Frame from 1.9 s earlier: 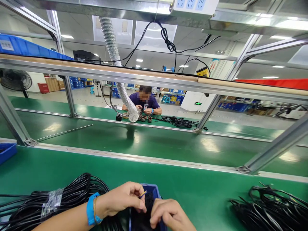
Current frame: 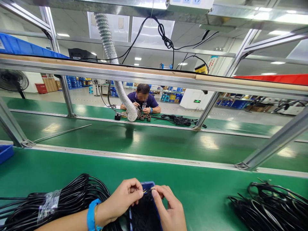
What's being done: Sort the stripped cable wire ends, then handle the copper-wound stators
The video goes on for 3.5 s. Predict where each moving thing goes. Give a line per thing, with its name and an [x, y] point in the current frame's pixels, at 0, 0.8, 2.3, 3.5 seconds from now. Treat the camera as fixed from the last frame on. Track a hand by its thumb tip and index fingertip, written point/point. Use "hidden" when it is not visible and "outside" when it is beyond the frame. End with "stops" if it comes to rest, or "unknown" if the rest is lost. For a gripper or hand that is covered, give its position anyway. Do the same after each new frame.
black cable bundle wrapped in clear tape: [55, 203] [55, 203] [55, 203] [49, 212]
left hand: [147, 193]/[141, 195] [146, 194]/[142, 195] [147, 199]/[143, 197] outside/[121, 224]
right hand: [153, 191]/[150, 194] [152, 192]/[148, 192] [150, 193]/[144, 192] [156, 187]/[152, 180]

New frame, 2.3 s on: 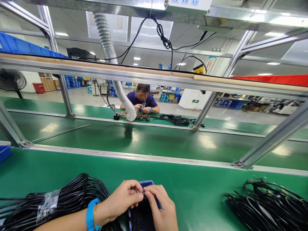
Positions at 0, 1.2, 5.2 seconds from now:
black cable bundle wrapped in clear tape: [55, 203] [48, 213] [142, 128]
left hand: [146, 197]/[142, 195] [128, 230]/[121, 222] unknown
right hand: [149, 191]/[143, 191] [155, 186]/[151, 179] [153, 139]/[154, 136]

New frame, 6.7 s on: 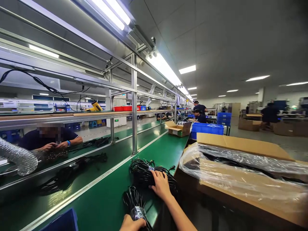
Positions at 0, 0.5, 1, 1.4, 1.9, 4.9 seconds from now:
black cable bundle wrapped in clear tape: [137, 211] outside hidden hidden hidden hidden
small blue bin of black sleeves: [62, 224] [62, 224] [62, 224] [62, 224] outside outside
right hand: [153, 186]/[150, 171] [127, 181]/[129, 173] unknown

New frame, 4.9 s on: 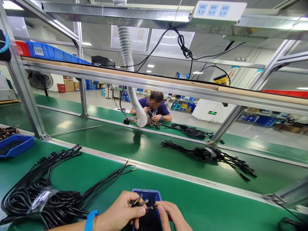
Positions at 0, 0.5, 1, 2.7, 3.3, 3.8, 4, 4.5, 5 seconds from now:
left hand: [150, 212]/[143, 212] [150, 213]/[144, 213] [149, 208]/[143, 209] [147, 212]/[143, 213] [146, 219]/[144, 216] [143, 220]/[143, 212] [145, 204]/[144, 209] [147, 214]/[145, 213] [145, 202]/[140, 204]

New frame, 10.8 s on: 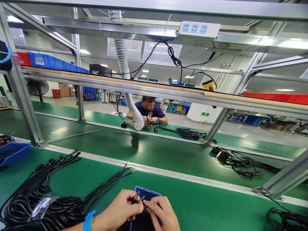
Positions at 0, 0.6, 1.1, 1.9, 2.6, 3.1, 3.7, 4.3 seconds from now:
left hand: [143, 209]/[140, 209] [143, 210]/[140, 208] [142, 213]/[140, 209] [139, 199]/[139, 196] [145, 202]/[139, 207] [147, 206]/[139, 210] [142, 210]/[139, 209] [142, 211]/[140, 211]
right hand: [151, 207]/[143, 202] [151, 208]/[146, 206] [148, 209]/[144, 210] unknown

